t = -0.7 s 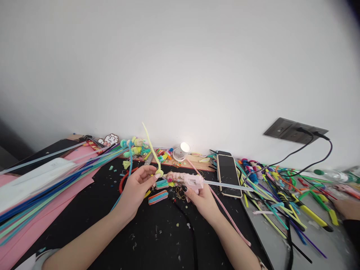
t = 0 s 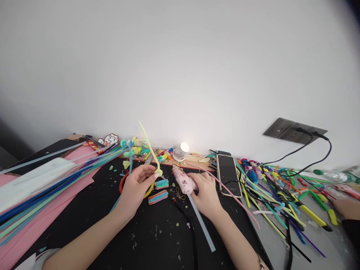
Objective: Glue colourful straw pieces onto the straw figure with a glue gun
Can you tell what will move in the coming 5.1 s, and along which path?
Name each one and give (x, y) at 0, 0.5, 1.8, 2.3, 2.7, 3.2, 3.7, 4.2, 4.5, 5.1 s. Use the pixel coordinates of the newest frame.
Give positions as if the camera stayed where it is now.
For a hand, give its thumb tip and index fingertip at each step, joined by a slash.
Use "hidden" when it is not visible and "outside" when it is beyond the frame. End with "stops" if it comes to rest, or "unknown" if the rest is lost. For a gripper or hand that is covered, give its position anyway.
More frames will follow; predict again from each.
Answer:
yellow pipe cleaner with coiled end: (151, 151) (174, 163) (191, 199) (199, 184) (197, 182) (203, 178) (195, 184) (195, 184) (196, 184) (200, 190)
left hand: (161, 173)/(156, 171) (171, 189)/(169, 188) (170, 183)/(162, 181) (171, 196)/(172, 190) (174, 208)/(177, 196) (166, 185)/(171, 188) (173, 203)/(179, 198) (173, 201)/(177, 196) (173, 198)/(174, 192) (173, 191)/(170, 186)
right hand: (191, 189)/(185, 178) (190, 188)/(185, 176) (185, 193)/(187, 203) (191, 182)/(189, 192) (191, 183)/(189, 191) (196, 178)/(195, 186) (186, 186)/(186, 197) (186, 185)/(187, 196) (187, 184)/(187, 194) (186, 186)/(186, 198)

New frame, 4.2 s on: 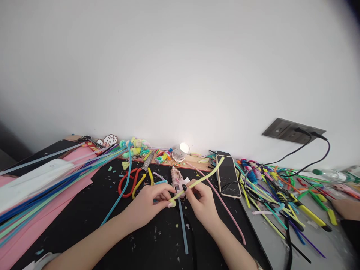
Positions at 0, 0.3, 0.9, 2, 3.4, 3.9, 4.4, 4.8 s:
yellow pipe cleaner with coiled end: (194, 184) (195, 185) (199, 190) (191, 196) (174, 209) stops
left hand: (172, 202)/(176, 197) (172, 199)/(173, 193) (172, 192)/(169, 187) (166, 180)/(162, 177) (170, 183)/(165, 179) (172, 187)/(166, 181) stops
right hand: (185, 186)/(186, 197) (186, 185)/(186, 195) (185, 187)/(185, 199) (188, 191)/(179, 191) (172, 205)/(163, 206) stops

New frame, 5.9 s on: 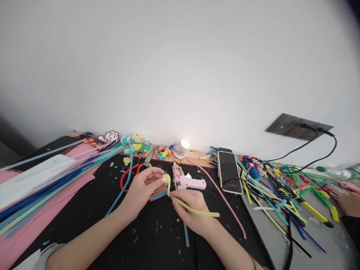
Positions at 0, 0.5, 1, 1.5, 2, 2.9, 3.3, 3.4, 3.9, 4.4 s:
yellow pipe cleaner with coiled end: (180, 202) (192, 199) (191, 199) (191, 199) (192, 198) stops
left hand: (170, 177)/(165, 175) (173, 184)/(169, 179) (172, 185)/(167, 178) (173, 184)/(167, 178) (173, 185)/(167, 179) (175, 187)/(168, 178) (173, 187)/(169, 179) (173, 187)/(169, 179) (174, 185)/(172, 182) (174, 181)/(173, 181)
right hand: (174, 198)/(168, 199) (177, 191)/(175, 198) (175, 191)/(174, 202) (174, 191)/(172, 194) (173, 189)/(173, 194) (172, 189)/(173, 194) (172, 189)/(173, 195) (173, 188)/(173, 195) stops

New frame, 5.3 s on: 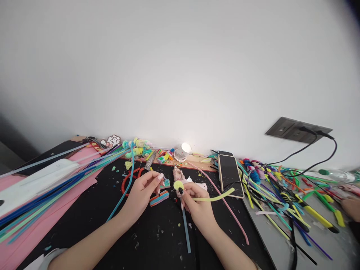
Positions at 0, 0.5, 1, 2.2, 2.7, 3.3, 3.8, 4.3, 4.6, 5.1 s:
yellow pipe cleaner with coiled end: (198, 199) (198, 199) (198, 200) (194, 190) (193, 189) (183, 181) (159, 159) (154, 161) stops
pink hot glue gun: (181, 179) (181, 179) (181, 179) (181, 179) (181, 179) (181, 179) (181, 185) (190, 180) (187, 181) (186, 181)
left hand: (164, 174)/(163, 184) (167, 178)/(161, 185) (164, 180)/(158, 181) (173, 190)/(172, 190) (174, 191)/(172, 189) (179, 204)/(175, 204) (166, 178)/(161, 177) stops
right hand: (178, 191)/(179, 194) (178, 191)/(179, 194) (178, 191)/(178, 194) (178, 189)/(181, 196) (179, 189)/(183, 195) (184, 185)/(187, 199) (192, 195)/(186, 180) (187, 184)/(184, 181) (183, 188)/(179, 180) (182, 189)/(176, 178)

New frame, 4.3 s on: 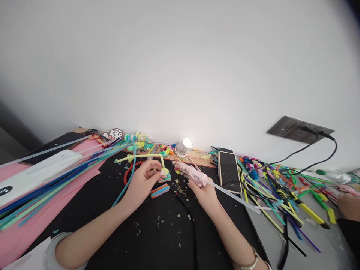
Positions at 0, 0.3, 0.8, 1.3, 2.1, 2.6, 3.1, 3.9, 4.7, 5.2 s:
right hand: (188, 179)/(185, 175) (184, 182)/(180, 174) (183, 182)/(177, 172) (183, 183)/(177, 172) (183, 181)/(178, 172) (184, 182)/(177, 171) (185, 181)/(180, 172) (183, 183)/(178, 177) (184, 184)/(176, 173) (184, 182)/(180, 179)

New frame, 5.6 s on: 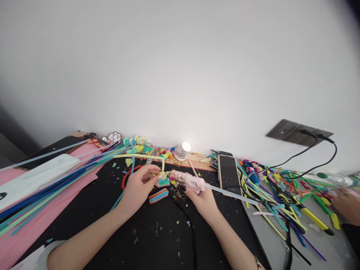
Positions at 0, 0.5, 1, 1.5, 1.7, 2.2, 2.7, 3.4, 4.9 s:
yellow pipe cleaner with coiled end: (157, 157) (153, 154) (152, 154) (152, 153) (155, 155) (178, 178) (194, 187) (191, 194) (189, 199)
left hand: (161, 174)/(160, 172) (159, 172)/(157, 169) (160, 171)/(156, 169) (160, 171)/(156, 169) (160, 173)/(158, 171) (169, 190)/(172, 194) (171, 187)/(171, 183) (170, 183)/(166, 176) (176, 181)/(167, 180)
right hand: (184, 188)/(178, 182) (183, 187)/(177, 177) (182, 190)/(176, 180) (190, 183)/(188, 176) (194, 187)/(191, 175) (183, 190)/(181, 182) (188, 185)/(188, 195) (184, 191)/(184, 200) (178, 194)/(175, 204)

